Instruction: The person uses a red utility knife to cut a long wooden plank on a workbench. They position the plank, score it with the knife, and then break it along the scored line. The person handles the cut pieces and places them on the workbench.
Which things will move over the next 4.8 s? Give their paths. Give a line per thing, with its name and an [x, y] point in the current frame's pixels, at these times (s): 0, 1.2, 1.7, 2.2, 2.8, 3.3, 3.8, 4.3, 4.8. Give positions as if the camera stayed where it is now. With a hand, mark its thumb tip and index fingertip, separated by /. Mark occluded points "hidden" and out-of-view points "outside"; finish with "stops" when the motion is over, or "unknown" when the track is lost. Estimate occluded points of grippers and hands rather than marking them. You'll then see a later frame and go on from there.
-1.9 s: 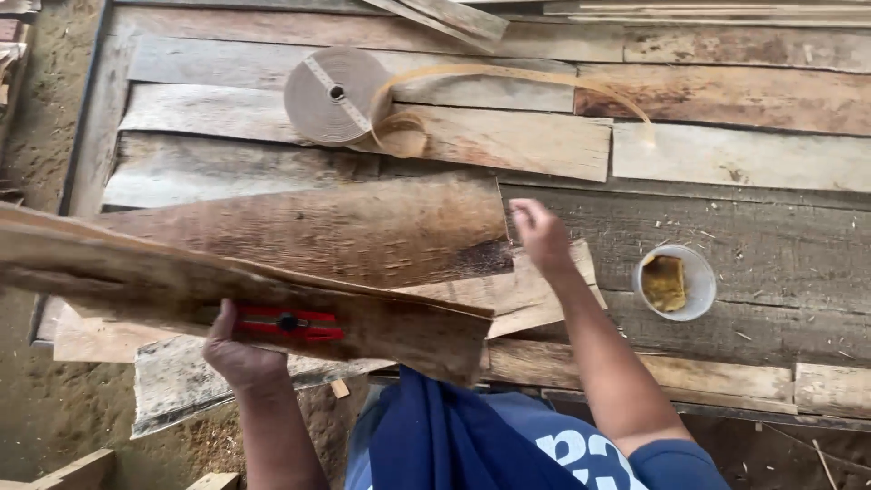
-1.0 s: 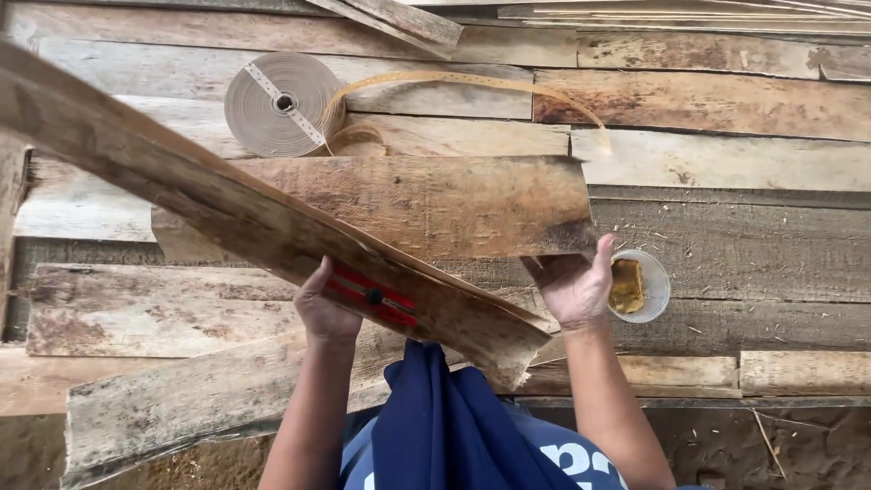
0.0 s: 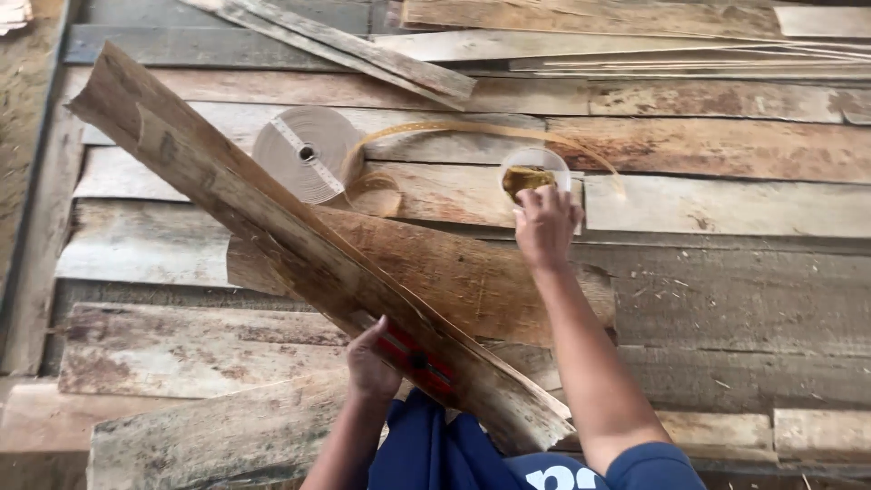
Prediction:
bundle of thin wood strips: [299, 252] [265, 318] [314, 344] [287, 340] stops
red utility knife: [412, 358] [394, 386] [381, 378] [384, 364] stops
reddish-brown wood plank: [435, 279] [485, 279] [534, 268] [522, 266] [508, 268] [487, 270] [495, 269] stops
left hand: [386, 311]/[394, 309] [365, 352]/[381, 340] [346, 350]/[358, 372] [344, 286]/[329, 262] [367, 270]/[344, 241] [384, 278]/[356, 244] [387, 278]/[356, 246] [388, 277]/[356, 244] [412, 275]/[375, 241]
right hand: [516, 211]/[519, 203] [573, 320]/[573, 320] [604, 307]/[608, 307] [597, 304]/[600, 303] [588, 308]/[590, 306] [576, 309]/[578, 310] [614, 317]/[663, 324] [542, 280]/[562, 249] [564, 269]/[580, 250]

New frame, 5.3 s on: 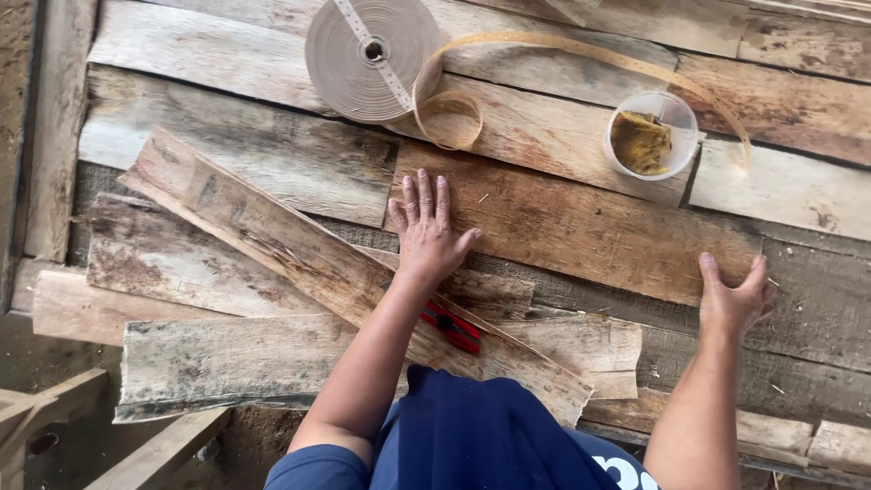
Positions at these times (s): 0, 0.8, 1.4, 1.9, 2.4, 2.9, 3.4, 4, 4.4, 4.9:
bundle of thin wood strips: [333, 275] [333, 275] [333, 275] [333, 275] [350, 261] [359, 244] stops
reddish-brown wood plank: [574, 229] [546, 226] [560, 223] [498, 195] stops
pale plank with grey-green stains: [320, 361] [320, 361] [320, 361] [320, 361] [320, 361] [232, 428] outside outside outside outside
left hand: [481, 231]/[440, 176] [477, 231]/[458, 179] [481, 232]/[458, 177] [397, 267]/[387, 245] [268, 364]/[237, 369] [216, 399]/[209, 397] [325, 419]/[305, 361] [470, 402]/[477, 379] [712, 362]/[738, 328] [752, 275]/[792, 242]
right hand: [705, 257]/[761, 256] [590, 253]/[617, 218] [588, 256]/[613, 219] [477, 351]/[480, 311] [450, 369]/[426, 346] [400, 396]/[384, 382] [377, 480]/[380, 460] [600, 448]/[623, 427] outside outside

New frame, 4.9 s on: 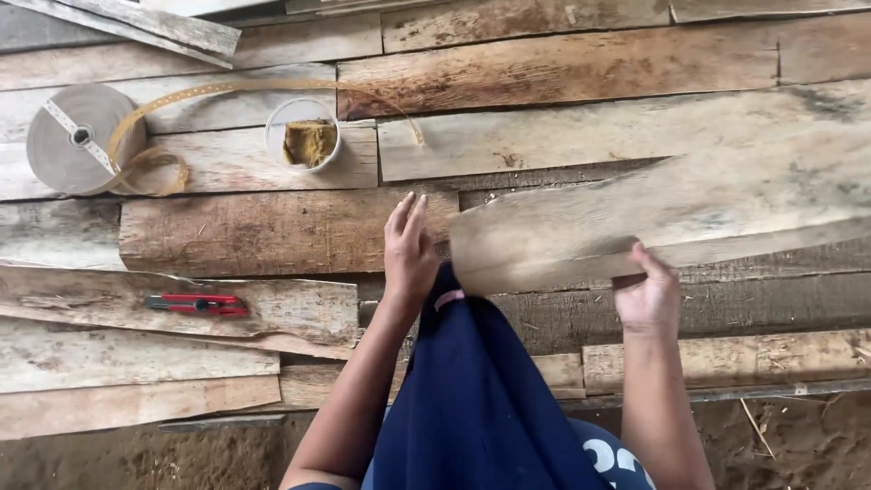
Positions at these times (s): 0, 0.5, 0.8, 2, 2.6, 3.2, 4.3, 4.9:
pale plank with grey-green stains: [708, 204] [684, 197] [691, 188] [714, 192] [806, 97] [556, 155] [680, 206] [689, 200]
left hand: [429, 236]/[430, 198] [445, 234]/[454, 198] [478, 230]/[476, 200] [482, 233]/[477, 197] [583, 170]/[558, 86] [549, 200]/[549, 183] [460, 227]/[457, 195] [484, 231]/[479, 193]
right hand: [641, 252]/[641, 251] [629, 230]/[627, 224] [629, 230]/[634, 222] [656, 247]/[669, 249] [794, 210]/[825, 191] [571, 251]/[574, 228] [678, 250]/[693, 250] [675, 248]/[684, 256]

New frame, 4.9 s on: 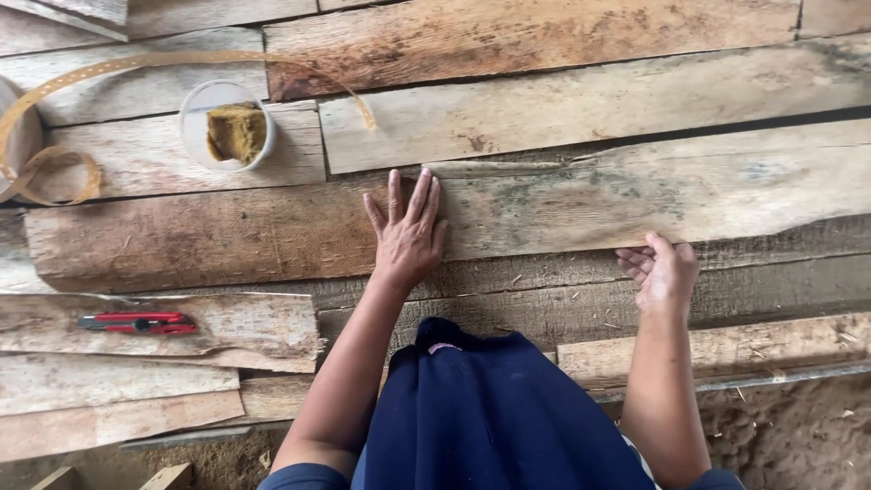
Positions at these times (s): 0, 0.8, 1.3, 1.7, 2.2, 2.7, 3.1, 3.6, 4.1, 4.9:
pale plank with grey-green stains: [674, 191] [692, 185] [698, 182] [684, 183] [674, 184] [682, 185] [662, 112] stops
pale plank with brown speckles: [82, 381] [82, 381] [82, 381] [82, 381] [82, 381] [82, 381] [82, 381] [82, 381] [82, 381] outside
left hand: [445, 225]/[438, 182] [443, 226]/[440, 181] [444, 226]/[441, 181] [446, 227]/[440, 178] [444, 227]/[436, 175] [445, 225]/[438, 177] [432, 237]/[420, 187] [234, 356]/[215, 344] [104, 416]/[64, 417] [9, 429]/outside
right hand: [656, 235]/[665, 243] [677, 230]/[676, 247] [654, 193]/[689, 172] [654, 192]/[694, 170] [652, 193]/[696, 170] [652, 191]/[698, 169] [621, 210]/[637, 194] [298, 350]/[278, 345] [199, 393]/[164, 390] [90, 430]/[77, 439]

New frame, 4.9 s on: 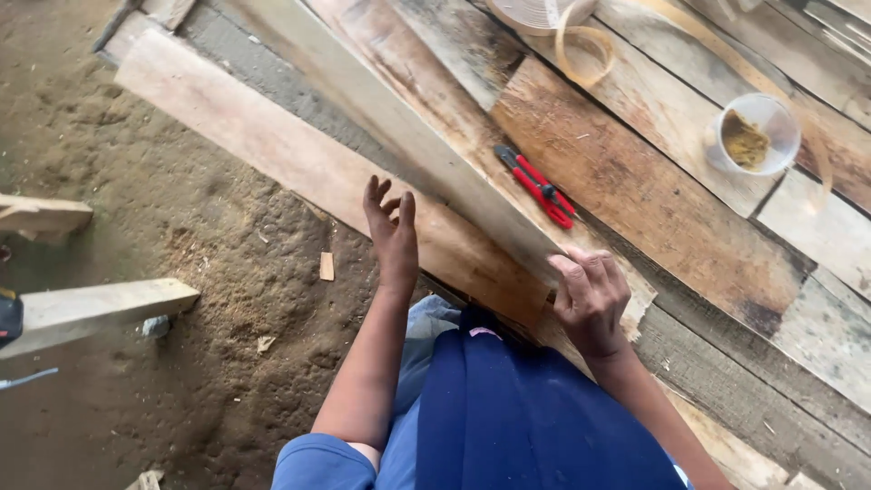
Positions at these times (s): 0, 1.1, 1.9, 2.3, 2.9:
pale plank with brown speckles: [401, 136] [768, 269] outside outside outside
left hand: [406, 193]/[375, 178] [730, 354]/[727, 344] outside outside outside
right hand: [569, 263]/[550, 260] outside outside outside outside

